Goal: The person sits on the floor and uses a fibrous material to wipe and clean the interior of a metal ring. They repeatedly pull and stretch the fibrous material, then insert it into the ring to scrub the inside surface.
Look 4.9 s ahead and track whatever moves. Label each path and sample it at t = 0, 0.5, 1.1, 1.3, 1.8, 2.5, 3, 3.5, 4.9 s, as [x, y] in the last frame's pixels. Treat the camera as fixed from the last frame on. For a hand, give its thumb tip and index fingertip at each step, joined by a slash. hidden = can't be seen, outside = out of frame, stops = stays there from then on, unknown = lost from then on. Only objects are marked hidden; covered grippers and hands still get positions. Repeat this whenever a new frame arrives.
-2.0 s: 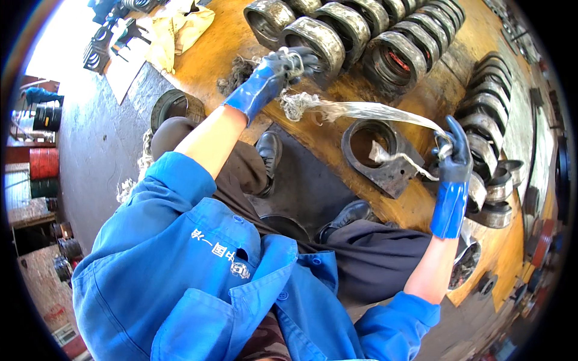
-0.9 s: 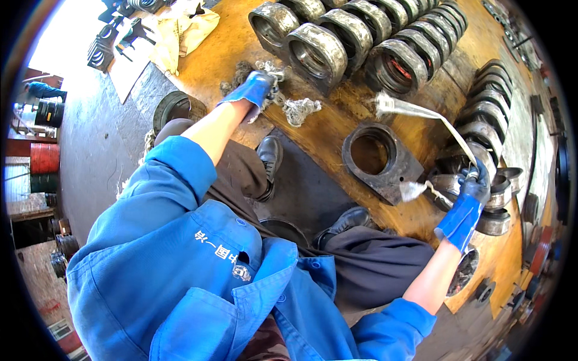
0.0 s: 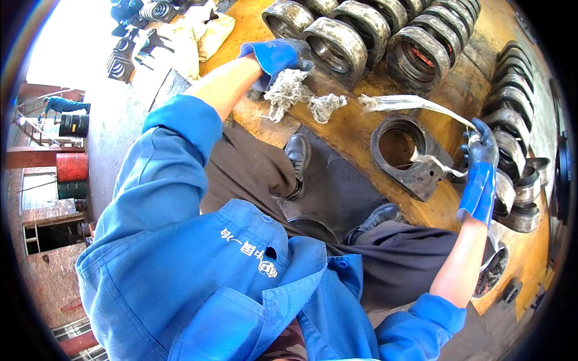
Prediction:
white plastic strip: [438, 108] [434, 92] [420, 88] [428, 92] [391, 46] [404, 91] [470, 83] [410, 91] hidden
left hand: [309, 65]/[309, 47] [378, 55]/[367, 11] [411, 109]/[416, 109] [427, 111]/[421, 85] [381, 34]/[390, 29] [405, 117]/[422, 91] [371, 74]/[361, 42] [397, 100]/[413, 82] [343, 54]/[343, 39]
right hand: [472, 131]/[472, 120] [459, 112]/[456, 102] [449, 86]/[441, 66] [447, 88]/[438, 73] [475, 88]/[447, 83] [423, 80]/[399, 82] [486, 102]/[477, 95] [416, 87]/[407, 83] [535, 276]/[538, 270]

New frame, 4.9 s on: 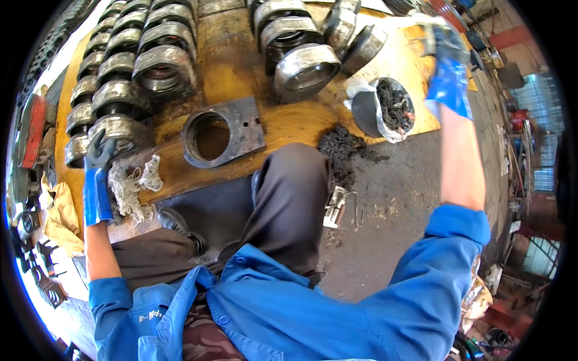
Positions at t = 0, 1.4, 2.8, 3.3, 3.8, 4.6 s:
white plastic strip: [428, 32] [390, 103] [390, 103] [390, 103] [390, 103] hidden
black greasy wad of fibers: [348, 153] [348, 153] [348, 161] [398, 146] [422, 107] hidden
left hand: [111, 143]/[104, 131] [78, 264]/[74, 261] [87, 287]/[87, 284] [89, 281]/[89, 276] [94, 282]/[94, 278] [76, 265]/[66, 260]
right hand: [418, 53]/[416, 47] [375, 30]/[378, 25] [344, 175]/[350, 174] [414, 143]/[412, 139] [441, 97]/[442, 99] [350, 40]/[346, 39]

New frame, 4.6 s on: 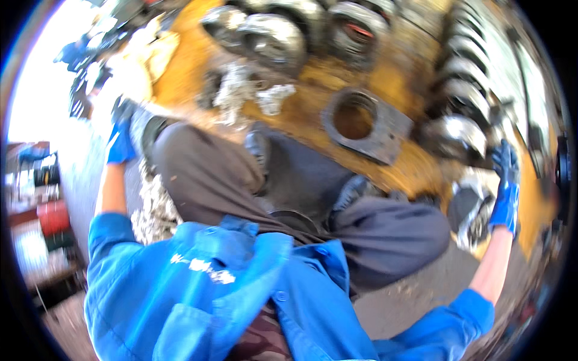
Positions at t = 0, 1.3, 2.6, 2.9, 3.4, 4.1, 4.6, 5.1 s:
large wad of white cotton waste: [235, 90] [231, 75] [141, 134] [141, 142] [141, 142] [141, 142] [167, 162] [165, 159]
round black bucket: [149, 131] [149, 131] [149, 131] [155, 143] [167, 152] [181, 163] [176, 165] [176, 165]
left hand: [128, 109]/[121, 98] [240, 93]/[235, 81] [149, 141]/[144, 145] [178, 155]/[174, 153] [191, 166]/[191, 166] [214, 163]/[213, 163] [211, 166]/[204, 157] [195, 150]/[198, 148]
right hand: [500, 145]/[496, 140] [361, 123]/[369, 110] [367, 120]/[374, 108] [369, 121]/[375, 108] [370, 115]/[379, 111] [129, 62]/[127, 59] [121, 141]/[126, 132] [122, 140]/[128, 131]

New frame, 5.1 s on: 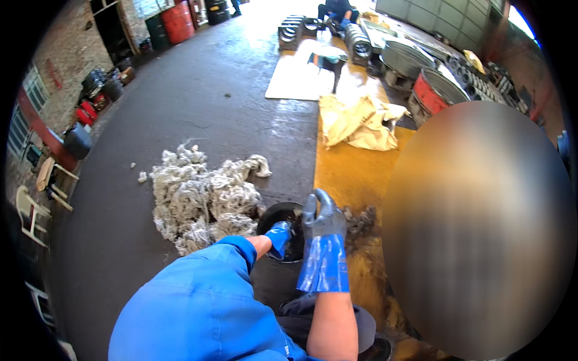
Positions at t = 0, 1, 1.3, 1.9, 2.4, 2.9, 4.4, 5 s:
large wad of white cotton waste: [289, 226] [286, 224] [287, 233] [280, 227] [286, 232] [277, 224] [283, 222] [279, 218]
left hand: [297, 232]/[298, 230] [289, 248]/[284, 242] [287, 231]/[283, 226] [284, 238]/[280, 232] [283, 234]/[284, 232] [269, 253]/[271, 243] [271, 230]/[272, 219] [270, 233]/[273, 211]
right hand: [312, 197]/[320, 192] [312, 180]/[322, 180] [321, 186]/[330, 185] [324, 184]/[332, 179] [313, 185]/[322, 181] [310, 180]/[319, 179] [311, 204]/[314, 209] [298, 205]/[301, 215]

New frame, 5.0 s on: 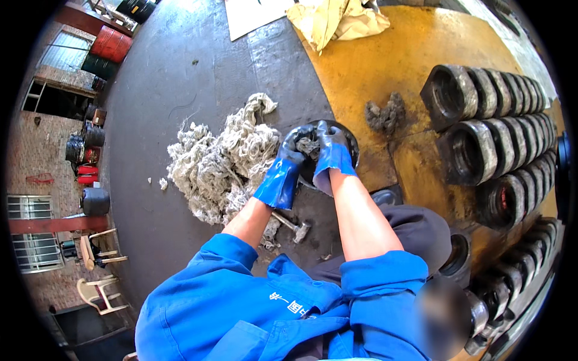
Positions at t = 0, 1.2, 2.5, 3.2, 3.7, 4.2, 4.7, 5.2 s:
large wad of white cotton waste: [308, 145] [291, 154] [302, 154] [297, 153] [318, 152] [341, 112] [517, 160] [440, 246]
left hand: [307, 164]/[300, 140] [294, 149]/[309, 144] [295, 150]/[308, 150] [285, 148]/[297, 149] [318, 137]/[321, 136] [300, 151]/[311, 153] [311, 106]/[323, 106] [477, 90]/[472, 87]
right hand: [323, 122]/[330, 131] [286, 144]/[294, 147] [318, 132]/[320, 131] [339, 133]/[325, 141] [333, 136]/[317, 137] [359, 93]/[342, 86] [536, 164]/[535, 152] [446, 254]/[450, 244]

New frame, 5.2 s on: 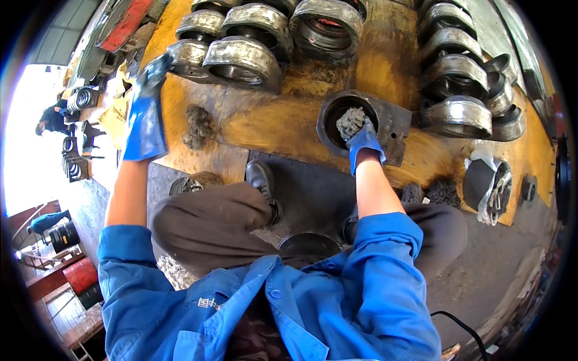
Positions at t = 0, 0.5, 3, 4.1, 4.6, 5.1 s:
large wad of white cotton waste: [351, 123] [346, 115] [358, 133] [353, 131] [345, 119] [336, 111]
left hand: [152, 63]/[161, 57] [245, 32]/[240, 22] unknown
right hand: [366, 118]/[357, 108] [347, 112]/[345, 115] [362, 138]/[366, 137] [395, 124]/[409, 115] [389, 129]/[405, 120] [388, 127]/[403, 117]

